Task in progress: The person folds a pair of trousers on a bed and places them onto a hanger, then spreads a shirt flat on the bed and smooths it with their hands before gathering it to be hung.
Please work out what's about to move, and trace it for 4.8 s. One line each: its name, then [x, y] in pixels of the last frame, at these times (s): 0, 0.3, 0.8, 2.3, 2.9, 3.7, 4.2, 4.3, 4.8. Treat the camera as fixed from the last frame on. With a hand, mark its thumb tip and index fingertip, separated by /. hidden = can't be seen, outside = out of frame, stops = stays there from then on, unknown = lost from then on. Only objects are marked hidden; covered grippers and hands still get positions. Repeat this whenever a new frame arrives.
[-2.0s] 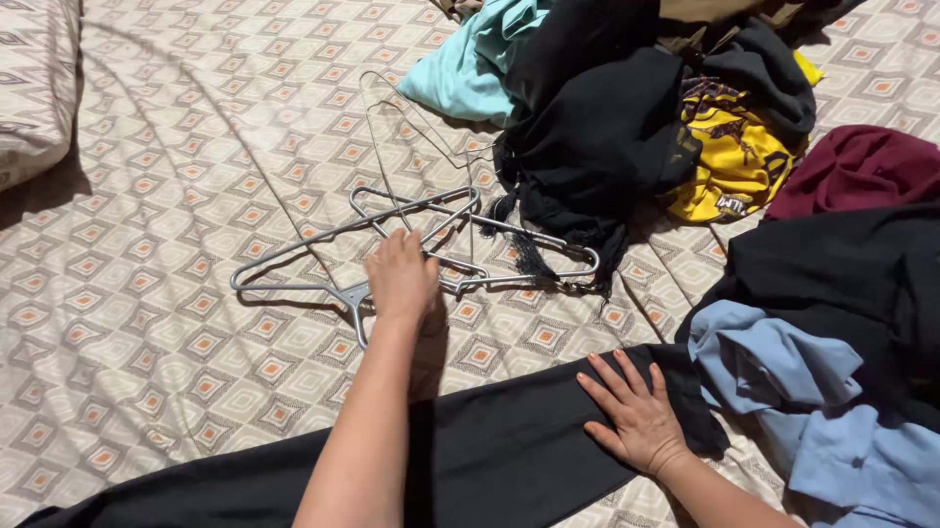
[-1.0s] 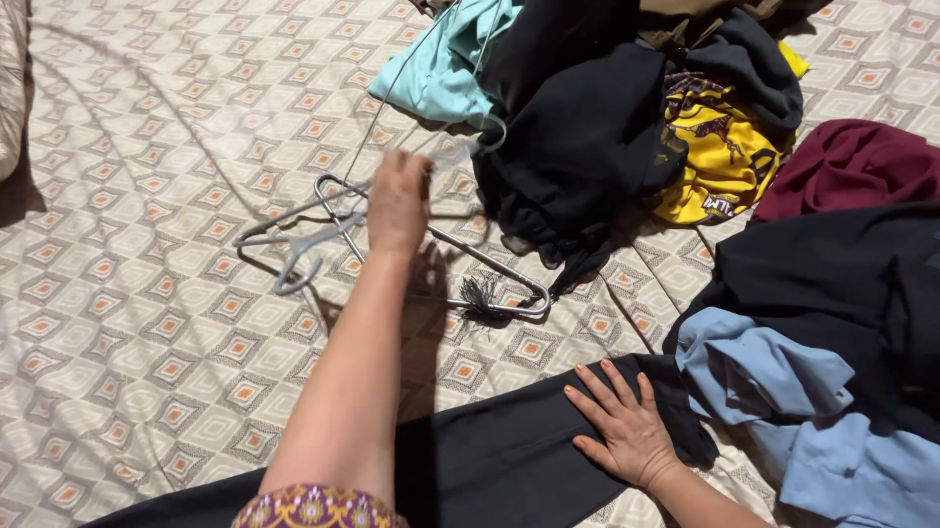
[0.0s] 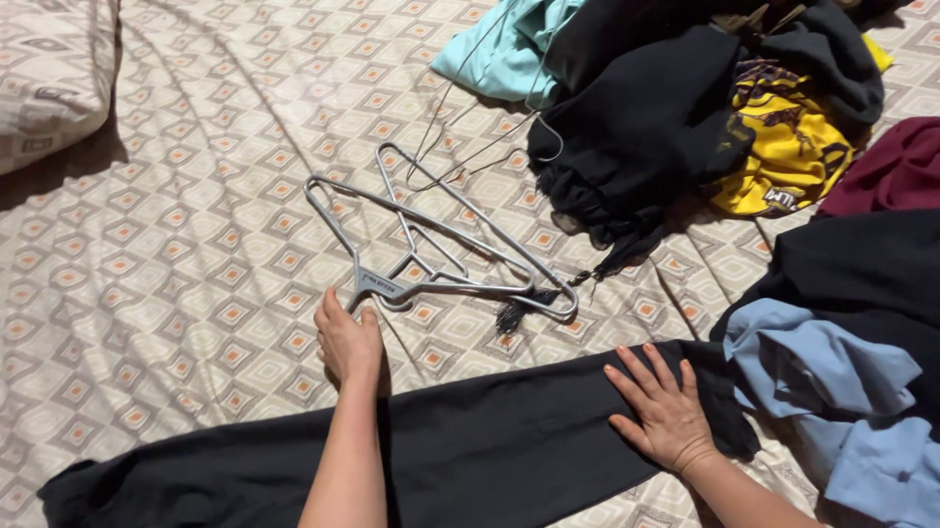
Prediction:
gray plastic hanger with label: [399, 252] [407, 253] [406, 417] [364, 463] [369, 457] [371, 455] [380, 461] stops
black trousers: [419, 452] [419, 452] [419, 452] [419, 452] [468, 425] [423, 480] [471, 446] [474, 449] [457, 465]
left hand: [369, 313]/[328, 293] [366, 309]/[364, 299] [299, 458]/[312, 440] [252, 480]/[223, 448] [158, 487]/[95, 499] [171, 498]/[141, 471] [382, 458]/[366, 435] [375, 451]/[365, 430] [356, 457]/[354, 410]
right hand: [611, 418]/[609, 365] [608, 420]/[606, 369] [607, 417]/[605, 367] [360, 501]/[371, 436] [363, 495]/[368, 433] [368, 495]/[378, 433] [389, 499]/[386, 442] stops

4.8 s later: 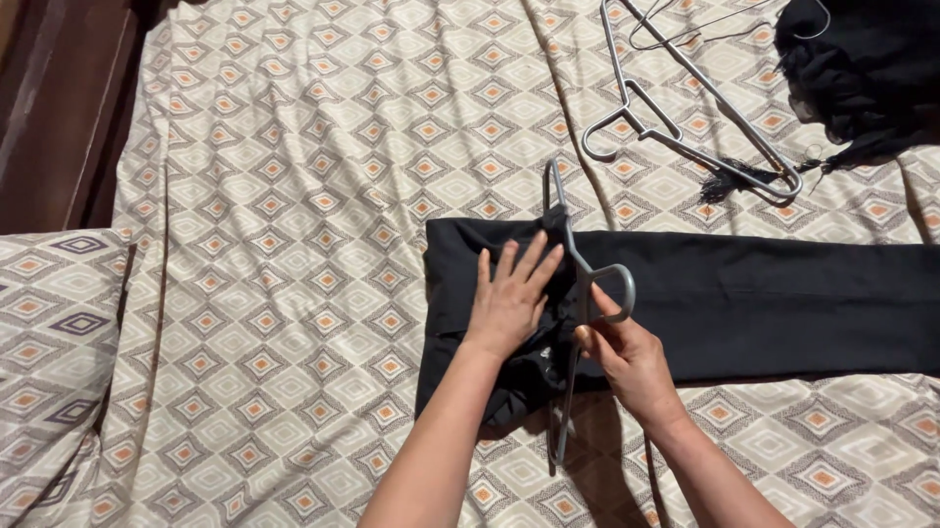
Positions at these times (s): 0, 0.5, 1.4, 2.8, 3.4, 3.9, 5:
gray plastic hanger with label: [573, 305] [561, 307] [530, 310] [543, 314] [514, 307] [539, 285] outside
black trousers: [676, 308] [675, 311] [670, 308] [714, 315] [751, 303] [884, 345] outside
left hand: [544, 297]/[559, 248] [494, 304]/[490, 284] [528, 353]/[503, 288] [525, 338]/[513, 288] [482, 333]/[461, 289] [497, 305]/[483, 257] outside
right hand: [587, 335]/[593, 285] [560, 338]/[569, 286] [590, 311]/[608, 280] [833, 300]/[855, 266] [925, 300]/outside outside outside

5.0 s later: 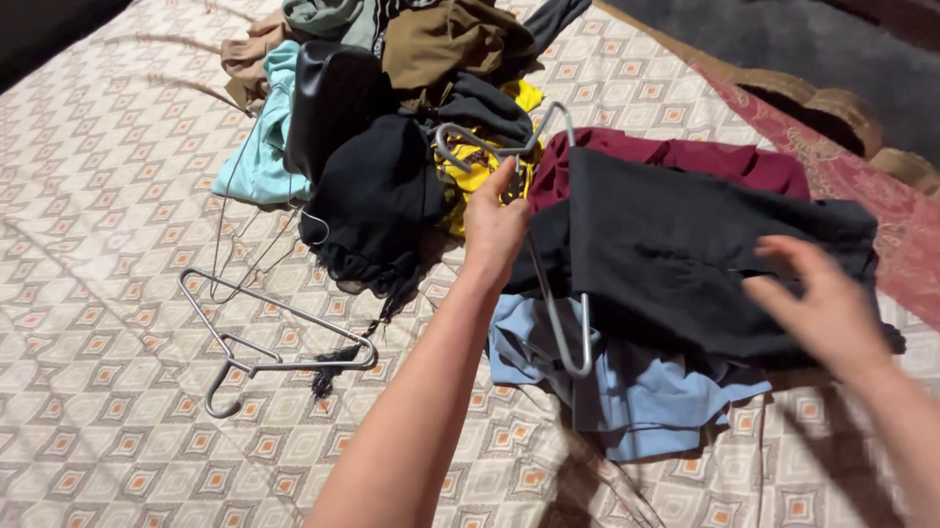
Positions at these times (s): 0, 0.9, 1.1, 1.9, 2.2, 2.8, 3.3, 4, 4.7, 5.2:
gray plastic hanger with label: [540, 220] [655, 242] [677, 240] [656, 256] [579, 282] hidden hidden hidden hidden hidden
silver hanger with inner brace: [264, 331] [264, 331] [264, 331] [264, 331] [264, 331] [219, 285] [162, 304] stops
black trousers: [712, 261] [718, 261] [727, 260] [643, 261] [578, 294] stops
black short-sleeved shirt: [546, 249] [536, 252] [488, 256] outside [331, 511] [345, 509] [345, 509] [346, 518] outside outside
left hand: [521, 208]/[509, 162] [512, 248]/[512, 242] [396, 229]/[400, 218] outside outside outside outside outside outside outside
right hand: [755, 287]/[771, 248] [675, 324]/[680, 299] [685, 321]/[691, 296] [665, 327]/[686, 319] [451, 375]/[444, 342] [339, 306]/[326, 302] [314, 318]/[303, 296] [454, 473]/[427, 448] outside/[473, 509] [405, 418]/[398, 401]

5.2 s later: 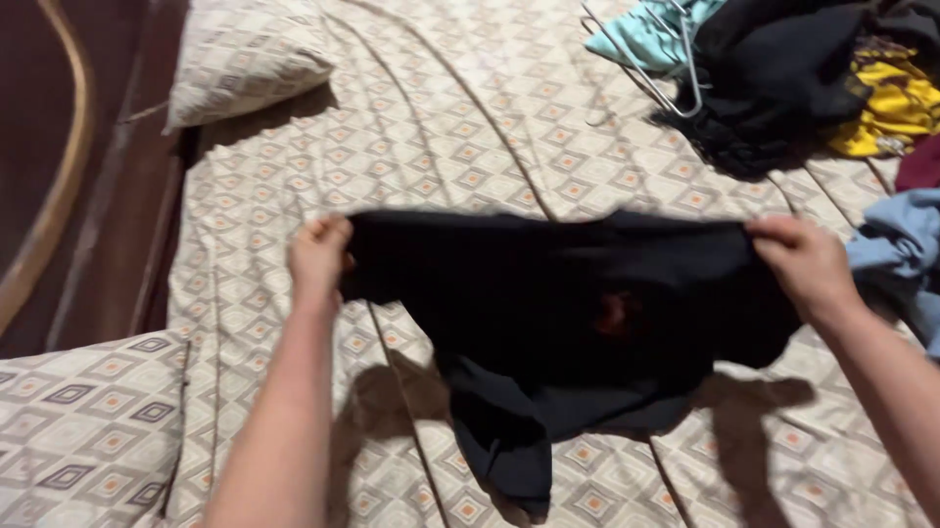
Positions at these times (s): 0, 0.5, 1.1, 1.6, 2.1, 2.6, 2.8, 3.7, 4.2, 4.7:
black short-sleeved shirt: [566, 323] [520, 197] [467, 328] [449, 349] [527, 406] [495, 74] [513, 188] [502, 364] [498, 347] [564, 333]
left hand: [346, 223]/[347, 222] [220, 198]/[222, 180] [554, 390]/[541, 377] [478, 418]/[487, 399] [372, 385]/[379, 365] [297, 119]/[311, 103] [375, 262]/[385, 255] [504, 340]/[502, 337] [593, 192]/[583, 181] [683, 139]/[675, 139]
right hand: [757, 243]/[751, 229] [781, 204]/[755, 182] [590, 346]/[563, 326] [581, 349]/[561, 328] [701, 315]/[689, 324] [695, 58]/[662, 44] [681, 230]/[649, 219] [706, 438]/[720, 415] [705, 451]/[715, 442] [805, 462]/[798, 437]

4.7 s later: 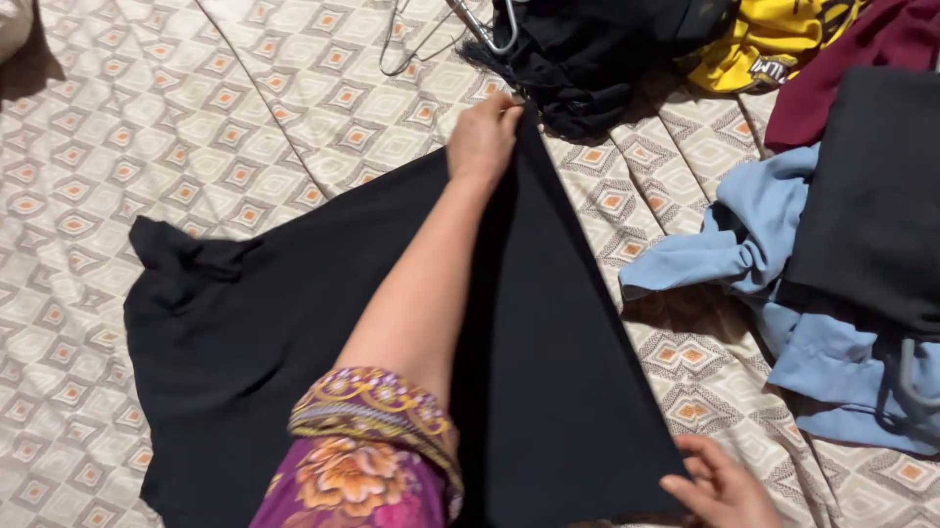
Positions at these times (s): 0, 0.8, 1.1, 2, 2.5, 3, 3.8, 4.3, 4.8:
black short-sleeved shirt: [426, 352] [428, 339] [428, 339] [428, 339] [428, 339] [428, 339] [428, 339] [411, 342] [396, 359]
left hand: [515, 111]/[509, 109] [372, 396]/[338, 356] [311, 381]/[271, 343] [323, 367]/[285, 332] [321, 374]/[283, 340] [319, 376]/[279, 341] [228, 402]/[204, 373] [172, 436]/[169, 434] [115, 416]/[122, 408]
right hand: [665, 479]/[667, 444] [481, 397]/[476, 342] [478, 370]/[483, 315] [473, 361]/[481, 309] [475, 368]/[482, 315] [476, 373]/[483, 320] [451, 389]/[460, 341] [399, 427]/[413, 381] [426, 343]/[442, 297]

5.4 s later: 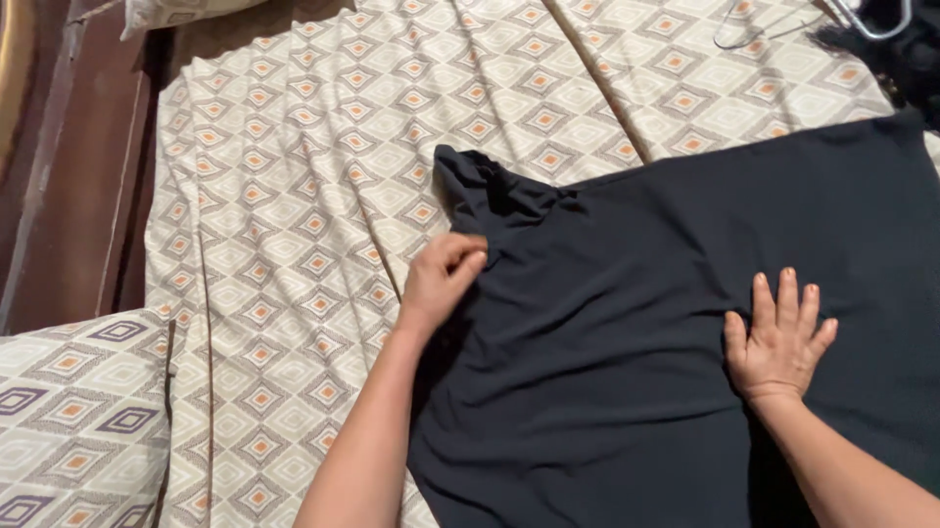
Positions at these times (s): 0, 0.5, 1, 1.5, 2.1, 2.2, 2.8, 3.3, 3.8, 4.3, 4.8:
black short-sleeved shirt: [683, 345] [675, 337] [677, 327] [660, 335] [613, 326] [613, 324] [664, 313] [678, 321] [678, 321] [678, 321] [663, 331]
left hand: [461, 248]/[459, 237] [415, 202]/[407, 202] [491, 159]/[493, 145] [500, 142]/[487, 118] [501, 181]/[513, 155] [499, 164]/[509, 138] [499, 114]/[496, 111] [573, 187]/[571, 142] [580, 212]/[568, 154] [498, 268]/[479, 226] [417, 293]/[412, 283]
right hand: [727, 312]/[761, 275] [729, 311]/[761, 274] [725, 312]/[757, 275] [723, 311]/[756, 275] [825, 193]/[825, 174] [849, 146]/[848, 131] [915, 81]/[918, 80] [851, 171]/[873, 125] [793, 246]/[823, 194] [664, 283]/[673, 233] [628, 294]/[632, 249]

